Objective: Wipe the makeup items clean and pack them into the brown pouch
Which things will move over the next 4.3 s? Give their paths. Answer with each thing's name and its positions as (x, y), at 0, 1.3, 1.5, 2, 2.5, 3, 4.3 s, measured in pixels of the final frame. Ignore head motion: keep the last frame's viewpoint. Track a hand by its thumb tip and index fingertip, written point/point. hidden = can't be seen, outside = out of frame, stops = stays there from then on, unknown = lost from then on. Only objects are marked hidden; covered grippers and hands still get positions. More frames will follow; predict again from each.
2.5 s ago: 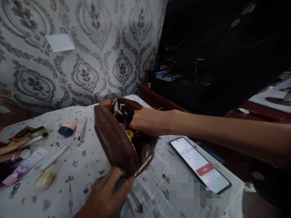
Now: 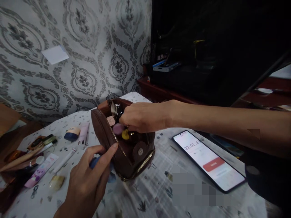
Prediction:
blue wiping cloth: (96, 163) (97, 165) (97, 165) (90, 179) (93, 186) (94, 180) (98, 186)
small gold cosmetic bottle: (130, 131) (114, 114) (115, 117) (130, 129) hidden hidden hidden
left hand: (104, 162)/(116, 146) (105, 163)/(115, 145) (105, 164)/(115, 149) (99, 176)/(108, 164) (98, 177)/(106, 167) (99, 179)/(108, 169) (102, 179)/(111, 172)
right hand: (127, 127)/(127, 130) (119, 108)/(120, 111) (121, 109)/(122, 110) (130, 125)/(132, 127) (117, 121)/(116, 122) stops

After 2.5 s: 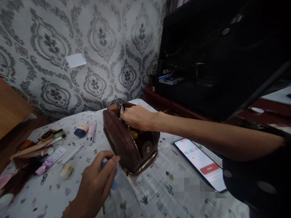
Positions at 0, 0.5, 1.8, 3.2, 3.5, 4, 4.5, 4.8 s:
left hand: (112, 165)/(119, 158) (112, 167)/(120, 160) (114, 169)/(121, 163) (115, 171)/(123, 166) (116, 172)/(124, 166) (116, 172)/(124, 166) (117, 172)/(124, 170) (117, 171)/(123, 171)
right hand: (128, 121)/(127, 122) (127, 119)/(125, 121) (127, 120)/(126, 122) (138, 127)/(136, 128) (142, 126)/(139, 125) (141, 117)/(136, 118) (140, 120)/(140, 122) (138, 122)/(143, 125)

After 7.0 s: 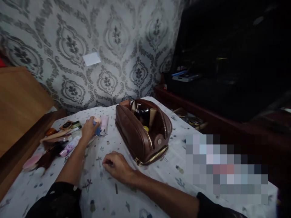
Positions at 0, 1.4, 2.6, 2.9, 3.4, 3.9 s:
blue wiping cloth: (97, 128) (97, 166) (101, 168) (97, 159) (90, 159) hidden
cream jar with navy lid: (96, 122) (104, 159) (104, 152) (100, 143) (99, 146) (99, 146)
left hand: (98, 122)/(94, 118) (102, 151)/(102, 147) (103, 155)/(100, 143) (96, 151)/(95, 141) (85, 154)/(89, 142) (41, 156)/(45, 146)
right hand: (105, 166)/(102, 168) (102, 173)/(99, 148) (107, 160)/(105, 145) (106, 159)/(103, 148) (106, 160)/(103, 151) (107, 160)/(103, 153)

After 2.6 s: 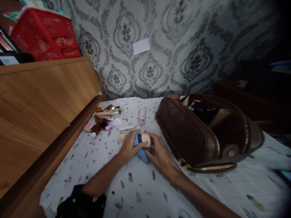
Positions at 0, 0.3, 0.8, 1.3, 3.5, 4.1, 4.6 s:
blue wiping cloth: (141, 153) (137, 144) (131, 142) hidden hidden (145, 154) (135, 149)
cream jar with navy lid: (143, 140) (140, 131) (138, 134) stops
red jar with gold lid: (99, 110) (99, 110) (99, 110) (99, 110) hidden (147, 157) (139, 157)
left hand: (144, 142)/(141, 131) (137, 137)/(138, 128) (127, 136)/(132, 127) (96, 126)/(98, 120) unknown
right hand: (147, 148)/(147, 134) (146, 147)/(144, 136) (146, 148)/(143, 139) (146, 149)/(142, 141) (141, 156)/(142, 139) (140, 161)/(139, 153) (137, 165)/(136, 151)

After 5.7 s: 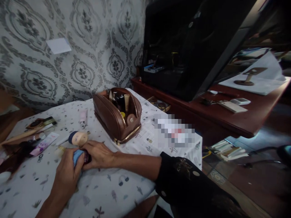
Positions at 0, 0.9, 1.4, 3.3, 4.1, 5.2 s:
blue wiping cloth: (78, 157) (75, 159) (69, 164) (65, 160) hidden hidden
red jar with gold lid: (86, 157) (83, 155) (74, 154) (72, 149) (125, 105) (128, 118)
left hand: (82, 153)/(81, 152) (82, 158)/(82, 145) (65, 151)/(75, 142) (61, 145)/(71, 140) (124, 139)/(129, 127) (124, 142)/(130, 127)
right hand: (80, 169)/(79, 151) (80, 164)/(80, 152) (74, 157)/(75, 149) (72, 164)/(77, 142) (128, 111)/(125, 108) (128, 116)/(125, 117)

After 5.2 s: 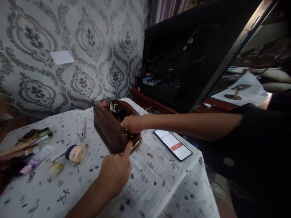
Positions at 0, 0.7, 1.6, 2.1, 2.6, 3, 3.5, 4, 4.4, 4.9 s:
right hand: (129, 130)/(125, 131) (128, 123)/(126, 125) (127, 137)/(126, 132) (126, 135)/(124, 132) (127, 134)/(124, 131) (122, 118)/(120, 117) (122, 116)/(120, 111) (122, 117)/(118, 109) (122, 110)/(123, 111) (127, 122)/(126, 118)

